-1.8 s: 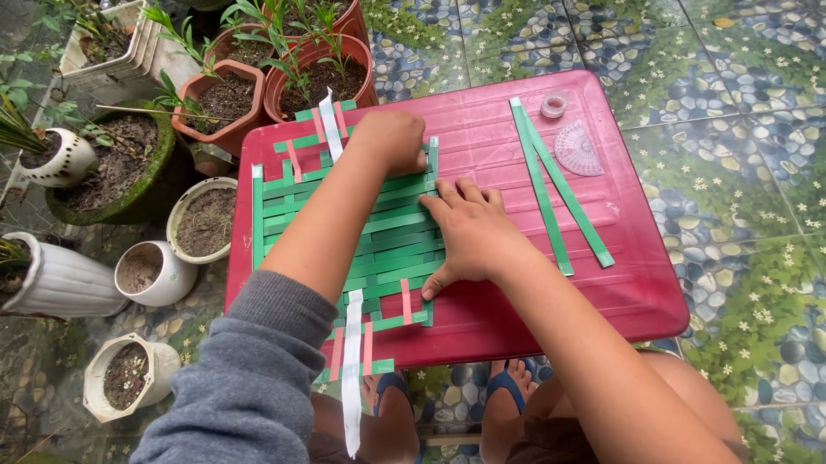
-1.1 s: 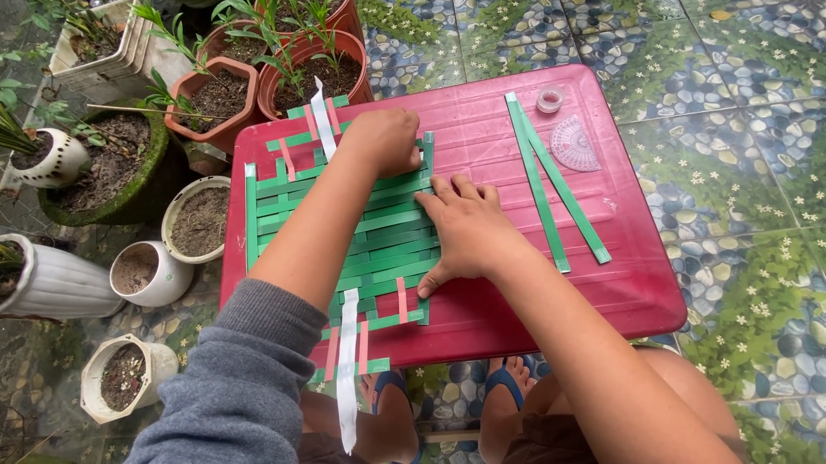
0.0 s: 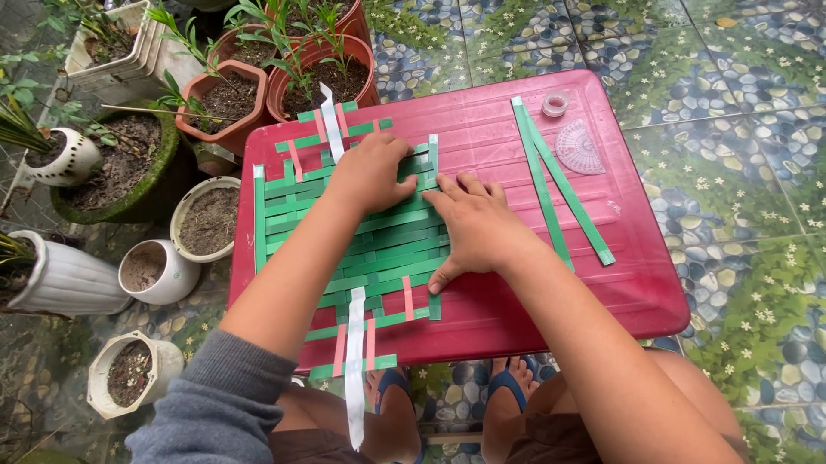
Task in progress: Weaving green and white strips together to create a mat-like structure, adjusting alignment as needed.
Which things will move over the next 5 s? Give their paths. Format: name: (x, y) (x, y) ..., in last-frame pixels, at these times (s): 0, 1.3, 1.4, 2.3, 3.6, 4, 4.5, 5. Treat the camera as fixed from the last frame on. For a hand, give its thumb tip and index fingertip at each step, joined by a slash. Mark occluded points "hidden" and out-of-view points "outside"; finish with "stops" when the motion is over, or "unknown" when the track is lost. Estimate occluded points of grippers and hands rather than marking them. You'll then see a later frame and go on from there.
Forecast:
woven green strip mat: (361, 235) (361, 235) (361, 235) (400, 227) (405, 217) (410, 198) (396, 158) (387, 205)
left hand: (412, 179)/(408, 159) (330, 189)/(318, 168) (295, 214)/(259, 198) (273, 228)/(249, 207) (281, 246)/(268, 229) (288, 246)/(275, 233) (135, 213)/(157, 207) outside
right hand: (429, 299)/(425, 194) (421, 285)/(424, 187) (420, 241)/(431, 182) (517, 233)/(524, 238) (484, 226)/(498, 228) (475, 203)/(496, 185) (415, 143)/(417, 125) (401, 175)/(389, 158)

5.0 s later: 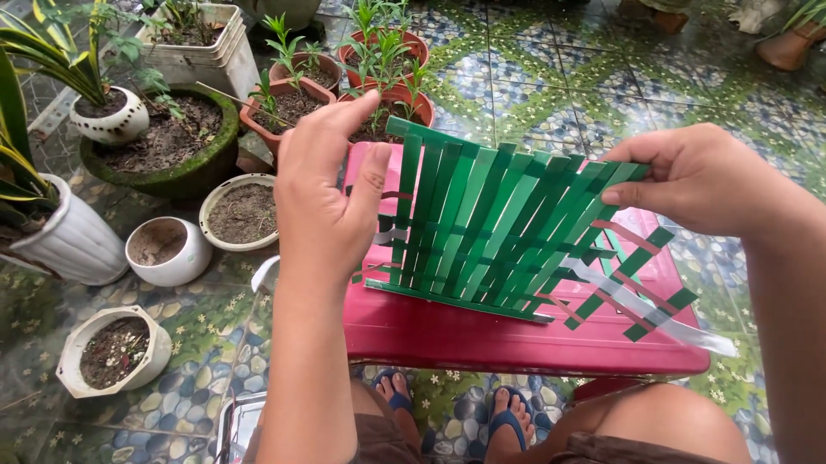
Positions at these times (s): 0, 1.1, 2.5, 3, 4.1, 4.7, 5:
woven green strip mat: (488, 229) (485, 237) (489, 241) (488, 242) (484, 239) (494, 245) (495, 245)
left hand: (381, 146)/(374, 96) (372, 166)/(378, 163) (379, 179)/(374, 192) (382, 183)/(374, 196) (384, 194)/(384, 199) (425, 220)/(418, 159) (446, 205)/(439, 139)
right hand: (607, 200)/(592, 187) (674, 212)/(642, 212) (650, 233)/(633, 241) (650, 238)/(621, 251) (661, 239)/(649, 220) (695, 261)/(671, 198) (619, 250)/(626, 198)

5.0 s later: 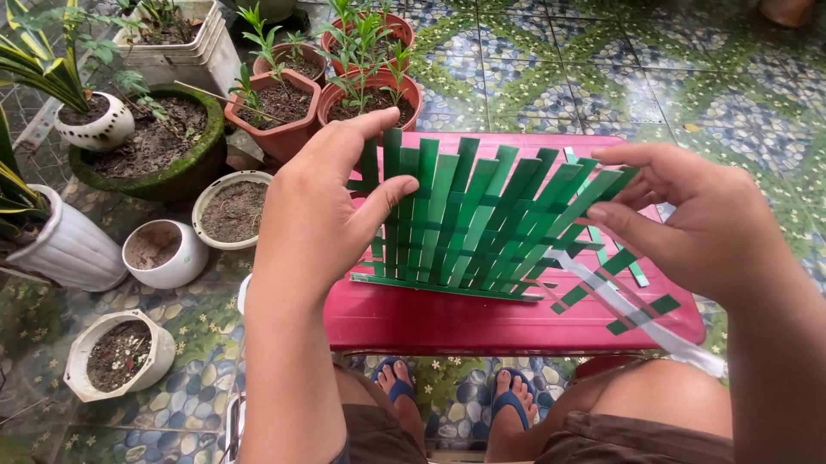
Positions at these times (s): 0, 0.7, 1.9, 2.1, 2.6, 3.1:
woven green strip mat: (471, 222) (503, 230) (508, 228) stops
left hand: (409, 182)/(395, 113) (459, 185)/(432, 173) (462, 186)/(447, 155) (468, 192)/(448, 139) stops
right hand: (594, 218)/(599, 164) (626, 195)/(630, 183) (598, 190)/(602, 160) (600, 190)/(601, 162) (595, 185)/(604, 169) (594, 182)/(600, 165)

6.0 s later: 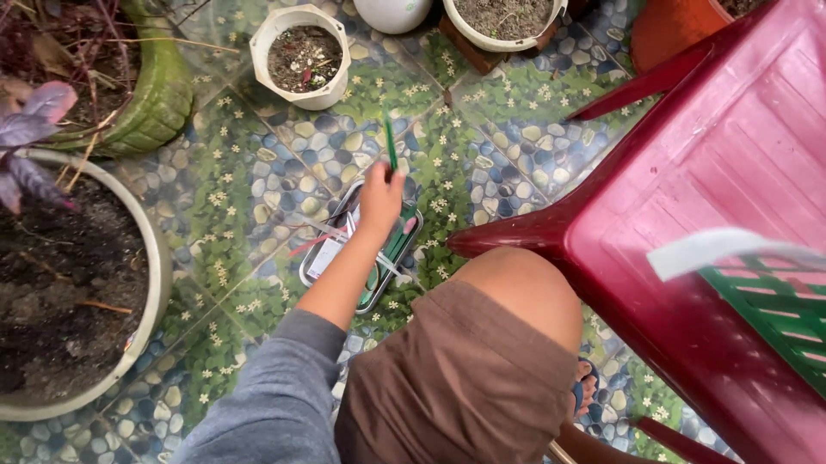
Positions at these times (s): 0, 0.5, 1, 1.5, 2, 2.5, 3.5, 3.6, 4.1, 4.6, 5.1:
folded green edging strip with taped ends: (391, 155) (462, 159) hidden hidden hidden hidden outside outside hidden hidden hidden
left hand: (409, 174)/(396, 172) (321, 309)/(322, 301) unknown

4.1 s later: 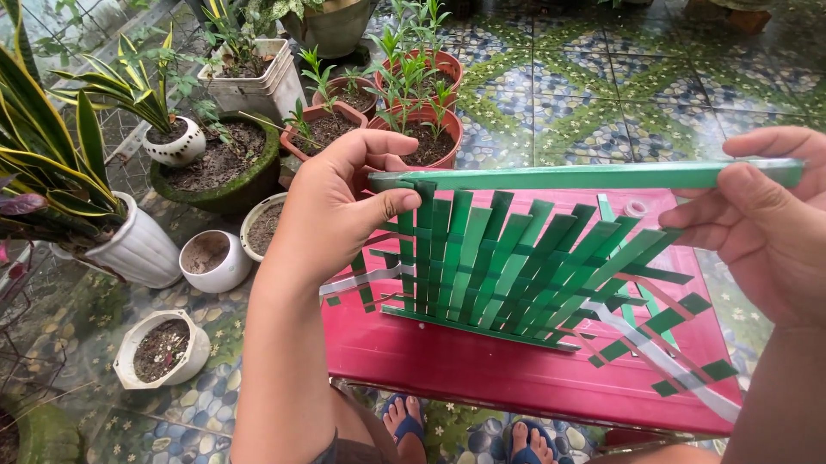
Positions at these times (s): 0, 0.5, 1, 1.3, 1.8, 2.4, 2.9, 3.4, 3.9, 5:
woven green strip mat: (506, 268) (506, 272) (506, 270) (506, 272) (517, 285) (532, 295) stops
folded green edging strip with taped ends: (583, 177) (571, 188) (570, 188) (571, 191) (577, 191) (542, 99) (530, 107) (564, 159) (574, 156) (566, 137)
left hand: (415, 201)/(413, 148) (413, 199)/(401, 154) (413, 198)/(402, 160) (412, 200)/(413, 178) (395, 211)/(422, 207) (384, 210)/(394, 213) (397, 211)/(390, 219) (436, 228)/(427, 221) (428, 225)/(436, 221) (431, 220)/(425, 211)
right hand: (732, 173)/(733, 151) (726, 198)/(721, 176) (724, 202)/(729, 164) (719, 197)/(730, 165) (716, 207)/(744, 166) (655, 251)/(645, 214) (651, 245)/(638, 213) (649, 244)/(632, 220) (645, 242)/(627, 225) (647, 247)/(626, 226)

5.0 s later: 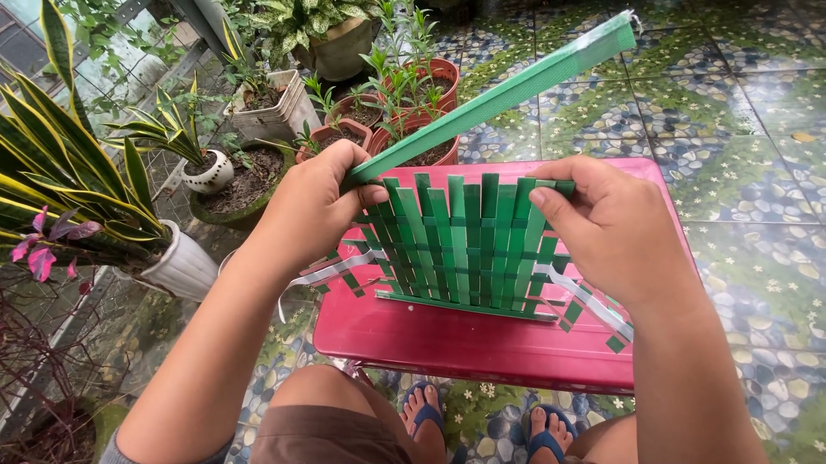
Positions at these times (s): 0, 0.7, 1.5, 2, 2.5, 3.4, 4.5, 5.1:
folded green edging strip with taped ends: (471, 113) (473, 160) (476, 169) (482, 151) (480, 168) (480, 161) (469, 172) (470, 179)
left hand: (373, 194)/(364, 187) (378, 190)/(386, 189) (404, 209)/(396, 191) (409, 191)/(398, 183) (417, 195)/(409, 190) (396, 193)/(403, 191) (435, 191)/(416, 184) (435, 196)/(430, 183)
right hand: (543, 195)/(531, 181) (543, 194)/(534, 179) (543, 193)/(538, 197) (542, 195)/(534, 180) (541, 196)/(537, 185) (544, 196)/(532, 185) (542, 197)/(532, 192) (543, 198)/(538, 206)

